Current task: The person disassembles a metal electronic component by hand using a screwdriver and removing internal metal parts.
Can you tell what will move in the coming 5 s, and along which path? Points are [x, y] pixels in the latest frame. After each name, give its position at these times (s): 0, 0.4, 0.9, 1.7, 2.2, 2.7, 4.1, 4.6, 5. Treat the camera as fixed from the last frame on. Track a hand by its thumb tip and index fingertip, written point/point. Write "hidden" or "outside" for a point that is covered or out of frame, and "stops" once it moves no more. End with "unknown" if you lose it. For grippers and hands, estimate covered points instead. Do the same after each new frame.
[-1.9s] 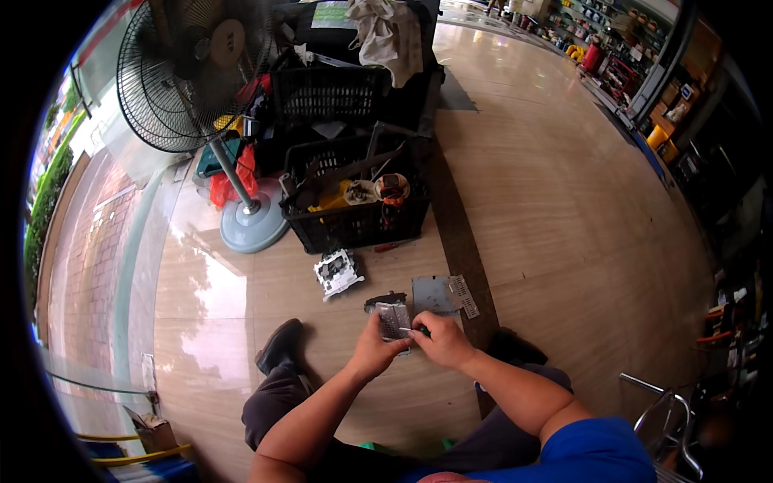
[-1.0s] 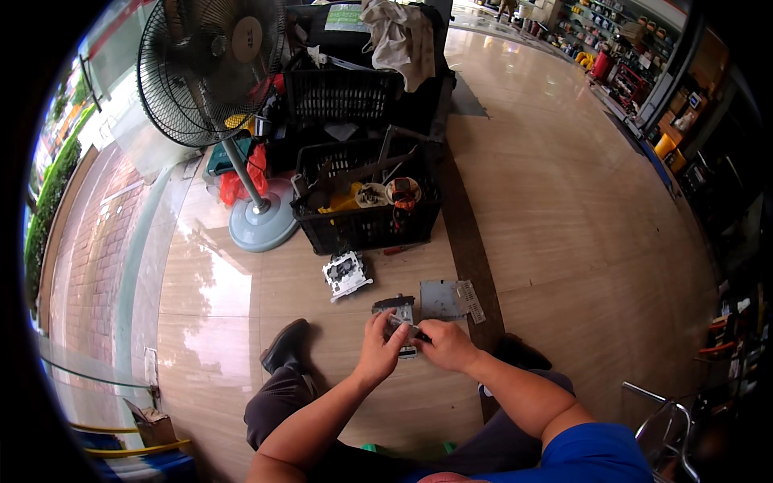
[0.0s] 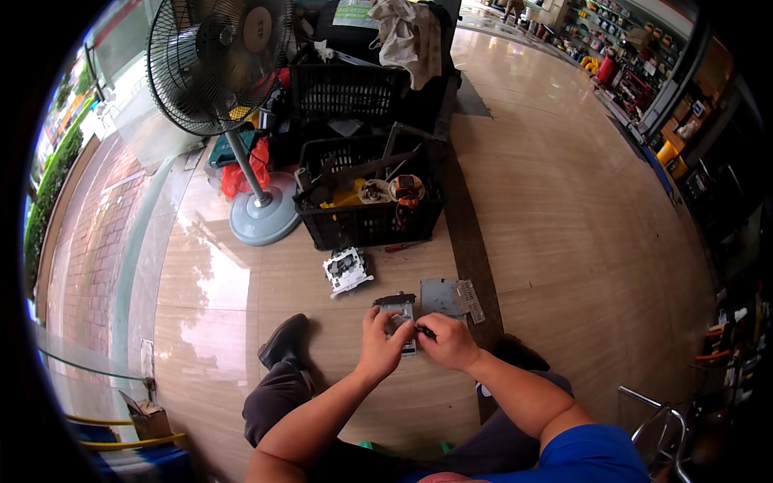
black and green screwdriver: [426, 332] [440, 318] [432, 328] [423, 333] [423, 337] stops
left hand: [408, 324]/[395, 312] [407, 315]/[381, 296] [396, 310]/[397, 307] [393, 313]/[376, 299] [399, 318]/[380, 299] [407, 324]/[381, 299] stops
right hand: [419, 335]/[419, 325] [427, 320]/[432, 313] [418, 330]/[423, 321] [409, 341]/[415, 325] [412, 341]/[415, 330] [415, 345]/[415, 333] stops

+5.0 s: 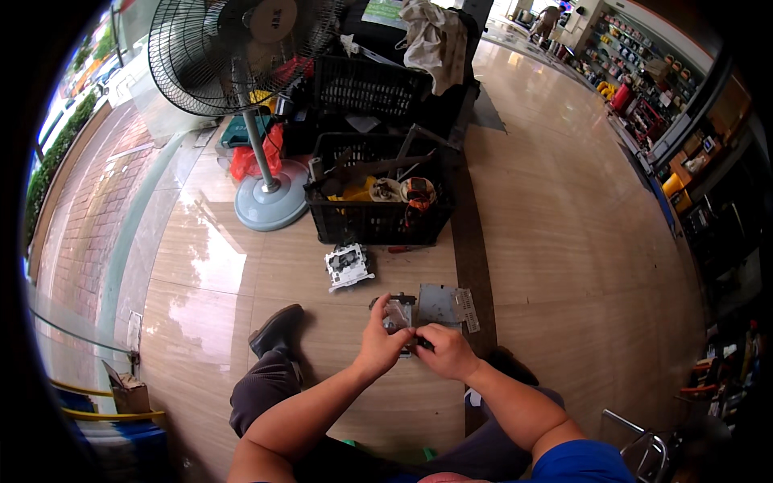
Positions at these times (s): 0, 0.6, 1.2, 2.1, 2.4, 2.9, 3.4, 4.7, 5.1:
clear plastic screwdriver bit case: [397, 318] [396, 315] [397, 316] [396, 315] [405, 319] [411, 322] [417, 327] [406, 318] [405, 317]
black and green screwdriver: [424, 343] [428, 340] [427, 341] [434, 335] [444, 328] [438, 333] [439, 332] [441, 331] [435, 337]
left hand: [410, 329]/[386, 293] [406, 325]/[383, 289] [406, 325]/[385, 291] [408, 328]/[390, 292] [409, 334]/[400, 295] [406, 346]/[415, 308] [403, 342]/[412, 305] [414, 329]/[396, 308] [412, 322]/[396, 303]
right hand: [416, 347]/[415, 334] [417, 344]/[419, 330] [417, 345]/[418, 332] [424, 334]/[425, 324] [431, 323]/[433, 317] [423, 331]/[428, 325] [423, 332]/[429, 327] [425, 329]/[431, 324] [422, 338]/[428, 331]

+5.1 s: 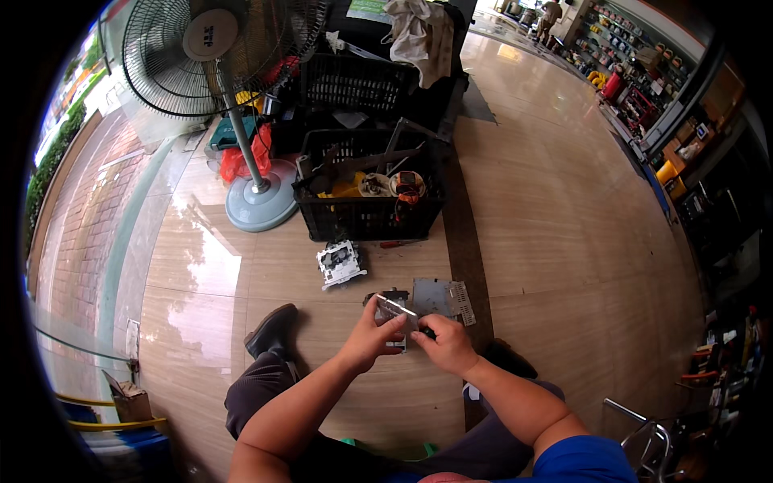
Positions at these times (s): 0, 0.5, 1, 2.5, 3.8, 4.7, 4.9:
clear plastic screwdriver bit case: [396, 313] [394, 315] [388, 315] [412, 322] [420, 325] [409, 316] [401, 315]
black and green screwdriver: [428, 332] [421, 338] [422, 339] [435, 325] [437, 323] [442, 321] [432, 328]
left hand: [404, 317]/[388, 298] [399, 314]/[386, 292] [398, 316]/[376, 292] [403, 346]/[403, 302] [406, 347]/[413, 310] [405, 322]/[393, 313] [395, 314]/[393, 310]
right hand: [414, 334]/[421, 326] [411, 343]/[416, 332] [407, 344]/[412, 331] [420, 326]/[426, 321] [421, 323]/[426, 323] [424, 317]/[431, 313] [417, 328]/[423, 321]

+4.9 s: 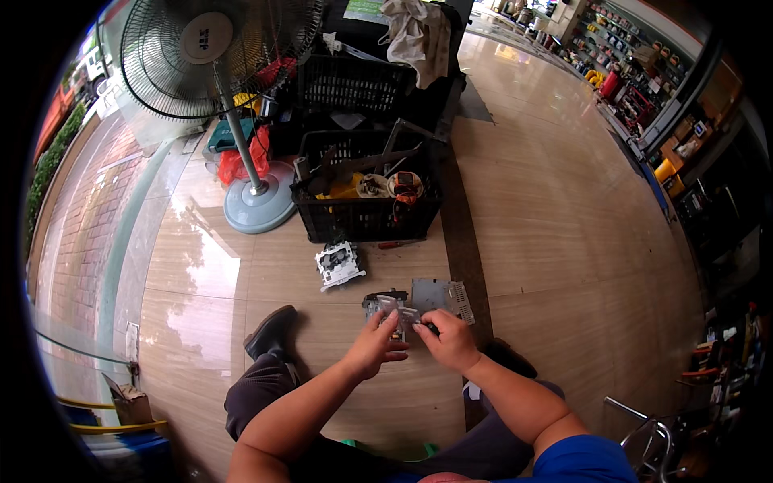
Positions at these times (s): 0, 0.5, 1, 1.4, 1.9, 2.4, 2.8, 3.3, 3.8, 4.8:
clear plastic screwdriver bit case: [400, 315] [391, 313] [389, 314] [387, 313] [404, 325] stops
black and green screwdriver: [431, 328] [420, 338] [419, 338] [427, 332] stops
left hand: [394, 314]/[392, 311] [397, 317]/[383, 299] [396, 320]/[379, 295] [397, 324]/[377, 293] [410, 341]/[399, 303] [412, 345]/[402, 306] [409, 344]/[404, 308] stops
right hand: [416, 328]/[422, 321] [409, 341]/[415, 331] [409, 345]/[413, 332] [415, 336]/[418, 325] stops

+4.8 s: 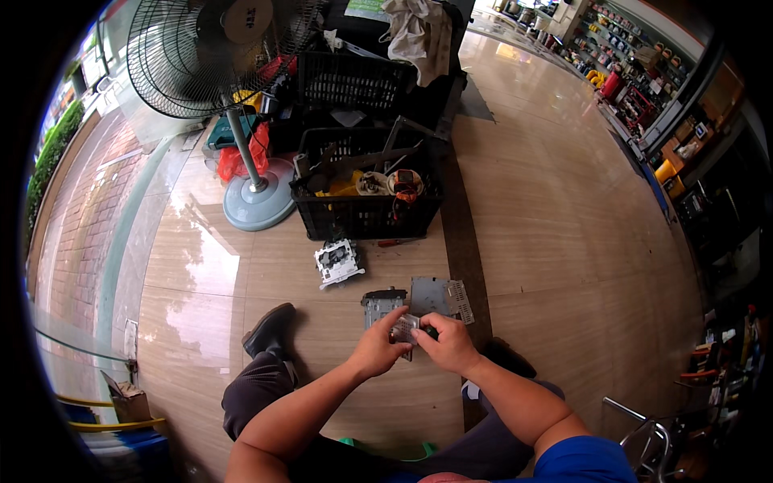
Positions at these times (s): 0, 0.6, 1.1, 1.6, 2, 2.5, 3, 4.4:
clear plastic screwdriver bit case: [406, 328] [408, 328] [408, 330] [405, 328] [394, 321] [387, 321] [396, 317] [400, 313]
black and green screwdriver: [431, 332] [432, 331] [432, 330] [429, 330] [418, 322] [411, 323] [420, 317] [425, 313]
left hand: [410, 347]/[404, 310] [409, 348]/[407, 308] [408, 348]/[407, 310] [405, 346]/[405, 310] [394, 334]/[393, 305] [396, 341]/[384, 305] [404, 335]/[392, 298] [409, 331]/[397, 291]
right hand: [415, 332]/[419, 325] [415, 331]/[421, 325] [417, 330]/[422, 325] [413, 330]/[418, 324] [402, 323]/[408, 316] [397, 323]/[402, 317] [405, 317]/[410, 312] [411, 312]/[414, 305]

